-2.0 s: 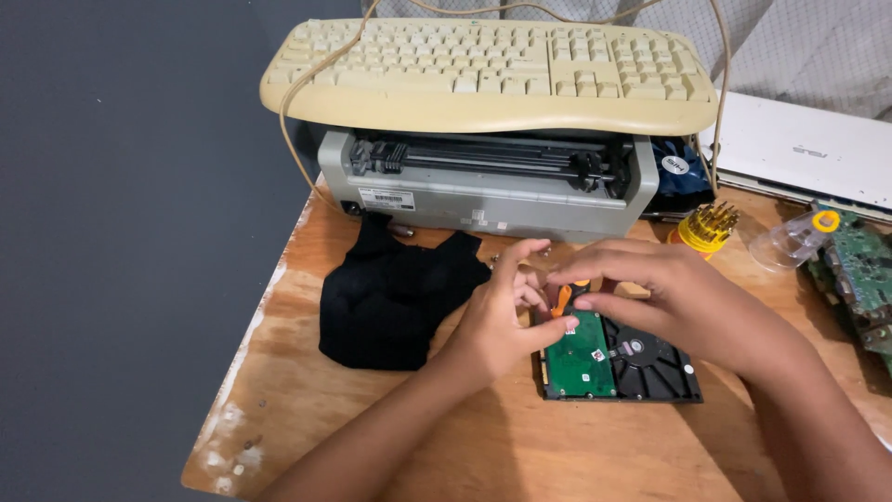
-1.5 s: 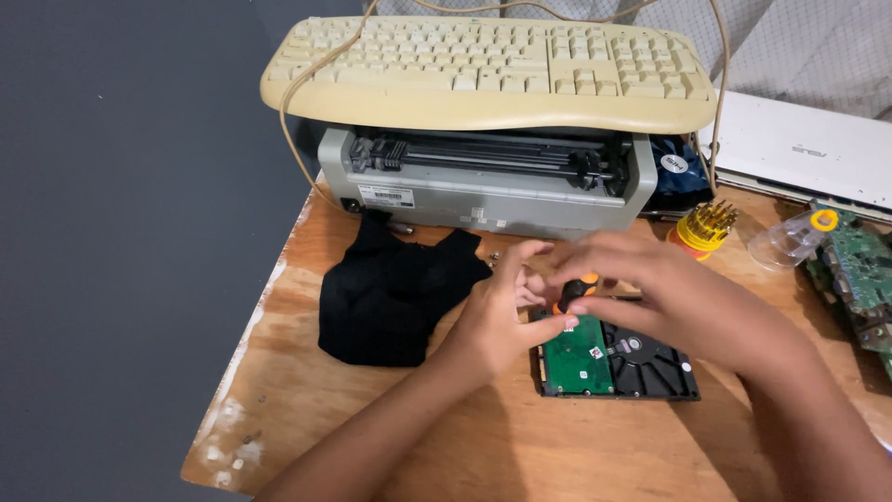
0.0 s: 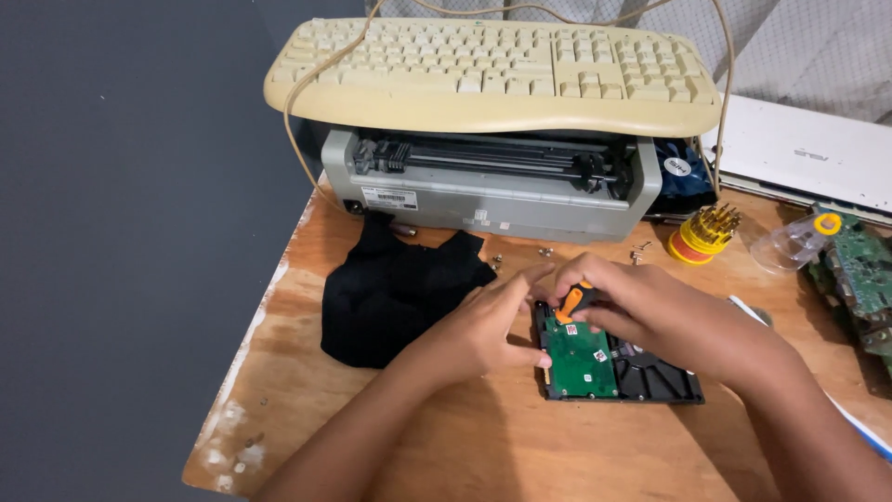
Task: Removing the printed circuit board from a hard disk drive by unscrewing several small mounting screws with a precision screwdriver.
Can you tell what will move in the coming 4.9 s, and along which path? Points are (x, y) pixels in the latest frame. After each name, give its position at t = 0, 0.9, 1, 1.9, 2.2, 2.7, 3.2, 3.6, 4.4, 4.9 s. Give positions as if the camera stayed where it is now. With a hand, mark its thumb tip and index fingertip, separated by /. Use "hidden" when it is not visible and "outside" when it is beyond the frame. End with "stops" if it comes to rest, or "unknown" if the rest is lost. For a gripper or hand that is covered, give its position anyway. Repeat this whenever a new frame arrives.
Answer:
orange and black precision screwdriver: (574, 300) (580, 299) (579, 300) (793, 278) (809, 305) (836, 320) (717, 361) (735, 342) (638, 367) (625, 355)
hard disk drive with green circuit board: (617, 358) (617, 358) (617, 358) (617, 358) (617, 358) (617, 358) (617, 358) (619, 353) (613, 336) (616, 340)
left hand: (551, 367)/(555, 268) (548, 369)/(555, 272) (549, 367)/(552, 273) (523, 255)/(530, 263) (514, 249)/(531, 256) (634, 294)/(633, 293) (651, 332)/(653, 317) (577, 427)/(616, 338) (576, 392)/(607, 315) (574, 393)/(603, 316)
right hand: (580, 317)/(562, 302) (572, 324)/(584, 289) (572, 324)/(581, 288) (768, 293)/(833, 257) (787, 316)/(846, 285) (796, 318)/(852, 291) (665, 343)/(669, 327) (687, 337)/(684, 322) (619, 381)/(614, 383) (617, 376)/(618, 377)

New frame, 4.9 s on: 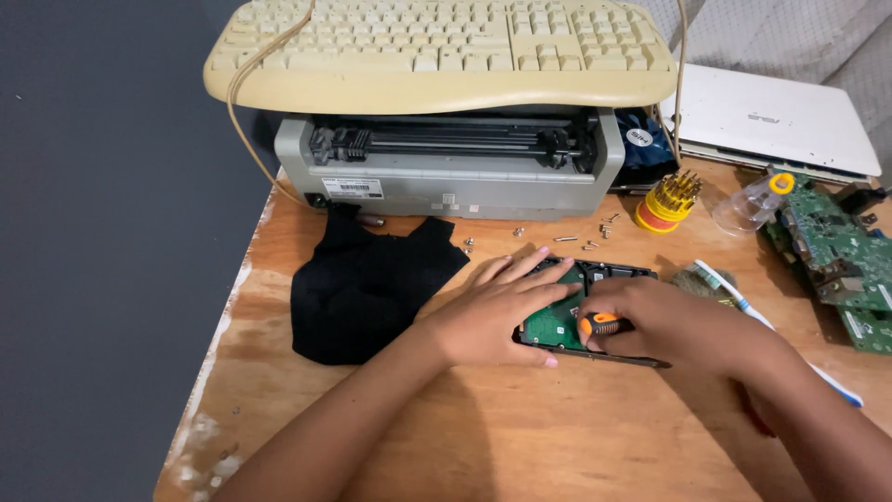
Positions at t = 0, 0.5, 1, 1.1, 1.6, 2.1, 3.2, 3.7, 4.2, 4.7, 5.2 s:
orange and black precision screwdriver: (599, 325) (593, 313) (587, 320) (587, 321) (584, 320) (576, 315) (596, 307) (632, 309) (620, 311) (609, 304) (617, 307)
left hand: (552, 367)/(576, 289) (552, 366)/(577, 285) (553, 365)/(579, 286) (553, 366)/(582, 286) (551, 365)/(580, 286) (558, 366)/(574, 290) (553, 366)/(574, 289) (552, 367)/(579, 289) (553, 367)/(579, 288) (566, 357)/(582, 289) (617, 344)/(598, 298)
right hand: (593, 347)/(594, 347) (582, 339)/(587, 341) (580, 344)/(598, 342) (580, 342)/(598, 343) (585, 338)/(618, 334) (578, 332)/(574, 321) (583, 337)/(579, 323) (617, 314)/(618, 294) (602, 318)/(604, 296) (603, 316)/(608, 275) (629, 313)/(621, 260)

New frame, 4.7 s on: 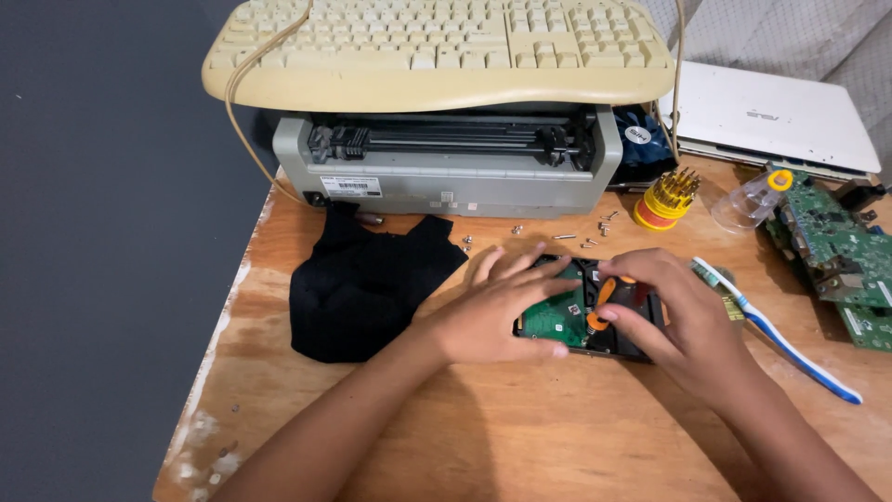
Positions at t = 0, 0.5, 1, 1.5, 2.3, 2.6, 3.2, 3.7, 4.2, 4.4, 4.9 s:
orange and black precision screwdriver: (608, 300) (616, 303) (610, 305) (614, 306) (611, 312) (616, 312) (618, 314) (618, 313) (614, 309) (613, 309) (624, 313)
left hand: (565, 354)/(581, 286) (616, 340)/(597, 294) (607, 338)/(600, 278) (605, 338)/(602, 263) (605, 342)/(600, 265) (606, 345)/(600, 270) (615, 347)/(606, 277) (608, 345)/(601, 275) (600, 341)/(601, 270) (609, 347)/(602, 269) (608, 347)/(599, 266)
right hand: (602, 312)/(607, 271) (628, 308)/(619, 256) (628, 309)/(610, 270) (631, 314)/(615, 277) (634, 318)/(607, 277) (621, 327)/(614, 284) (626, 329)/(632, 291) (629, 328)/(612, 287) (641, 312)/(612, 277) (634, 317)/(618, 280) (631, 329)/(633, 290)

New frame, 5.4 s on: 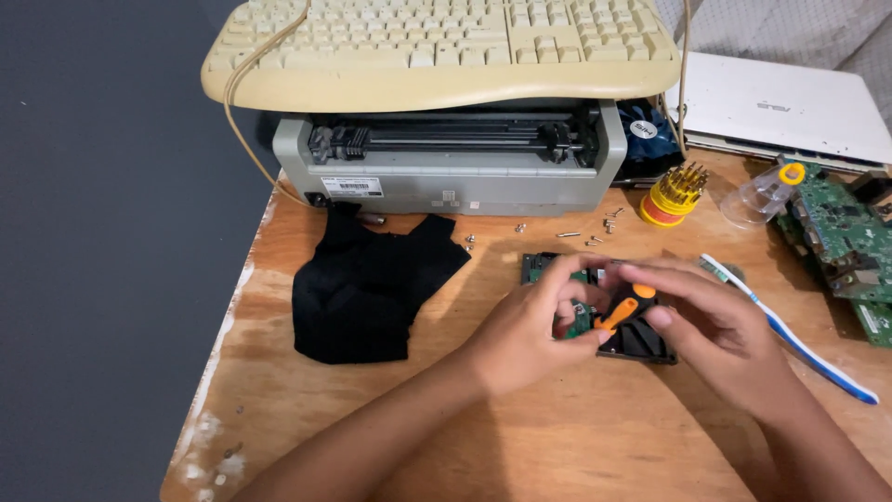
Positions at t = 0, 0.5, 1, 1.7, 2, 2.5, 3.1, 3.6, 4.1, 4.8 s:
orange and black precision screwdriver: (624, 308) (624, 313) (627, 321) (633, 317) (621, 309) (623, 310) (625, 315) (630, 313) (630, 316) (732, 289)
left hand: (604, 338)/(608, 264) (605, 336)/(608, 261) (612, 354)/(609, 259) (613, 348)/(602, 308) (610, 341)/(598, 303) (562, 352)/(579, 289) (550, 366)/(563, 264) (551, 366)/(564, 264) (552, 364)/(565, 264) (581, 313)/(593, 299)
right hand: (648, 313)/(622, 273) (637, 320)/(617, 282) (628, 338)/(634, 298) (612, 309)/(658, 297) (611, 328)/(605, 277) (623, 336)/(628, 284) (620, 347)/(631, 286) (616, 342)/(643, 286) (607, 349)/(651, 290) (721, 298)/(779, 268)

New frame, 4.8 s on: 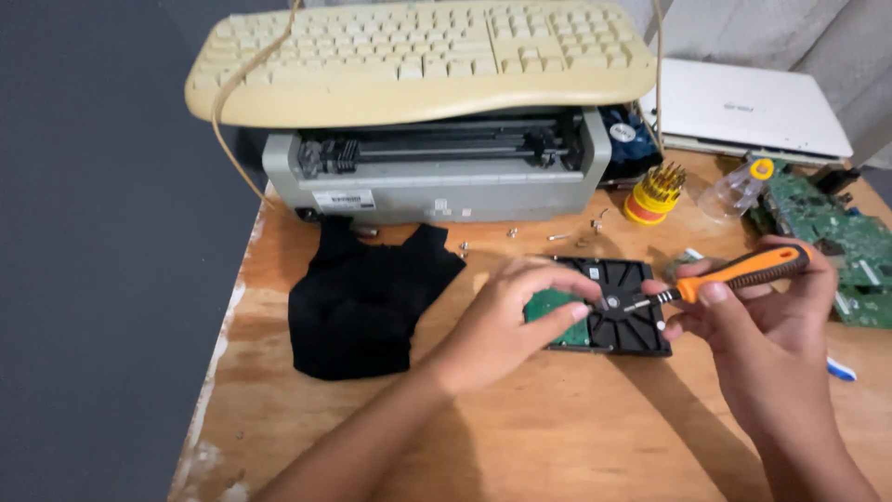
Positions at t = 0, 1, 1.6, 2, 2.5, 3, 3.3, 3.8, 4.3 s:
orange and black precision screwdriver: (722, 278) (744, 297) (797, 293) (815, 299) (813, 300) (817, 300) (823, 287) (793, 272) (784, 272)
left hand: (582, 310)/(593, 295) (612, 326)/(628, 323) (493, 223)/(497, 235) (486, 216)/(504, 232) (483, 219)/(497, 235) (518, 213)/(516, 215) (524, 254)/(529, 252) (416, 282)/(420, 295) (424, 284)/(425, 290)
right hand: (712, 287)/(763, 256) (729, 314)/(787, 257) (776, 299)/(849, 266) (803, 307)/(877, 270) (806, 306)/(876, 266) (813, 303)/(795, 277) (821, 292)/(809, 269) (837, 308)/(818, 264) (806, 281)/(796, 257)

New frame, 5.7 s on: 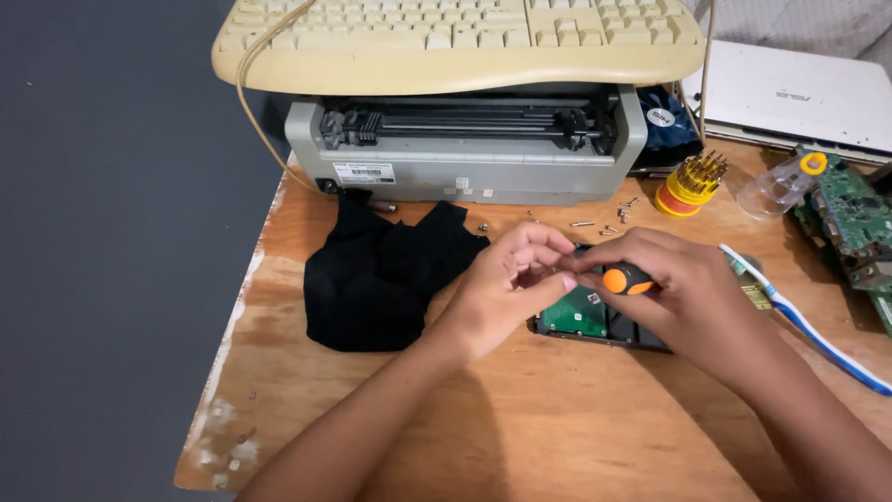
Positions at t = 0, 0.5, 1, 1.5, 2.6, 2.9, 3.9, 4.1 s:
orange and black precision screwdriver: (627, 280) (615, 264) (603, 252) (591, 292) (559, 290) (554, 295) (543, 300) (532, 300)
left hand: (573, 282)/(569, 254) (563, 265)/(548, 227) (553, 258)/(536, 217) (543, 263)/(539, 229) (522, 273)/(529, 256) stops
right hand: (587, 291)/(576, 270) (593, 264)/(577, 252) (579, 259)/(568, 246) (567, 318)/(565, 305) (550, 317)/(546, 293) (551, 317)/(545, 297) (551, 322)/(543, 297) (545, 328)/(533, 297)

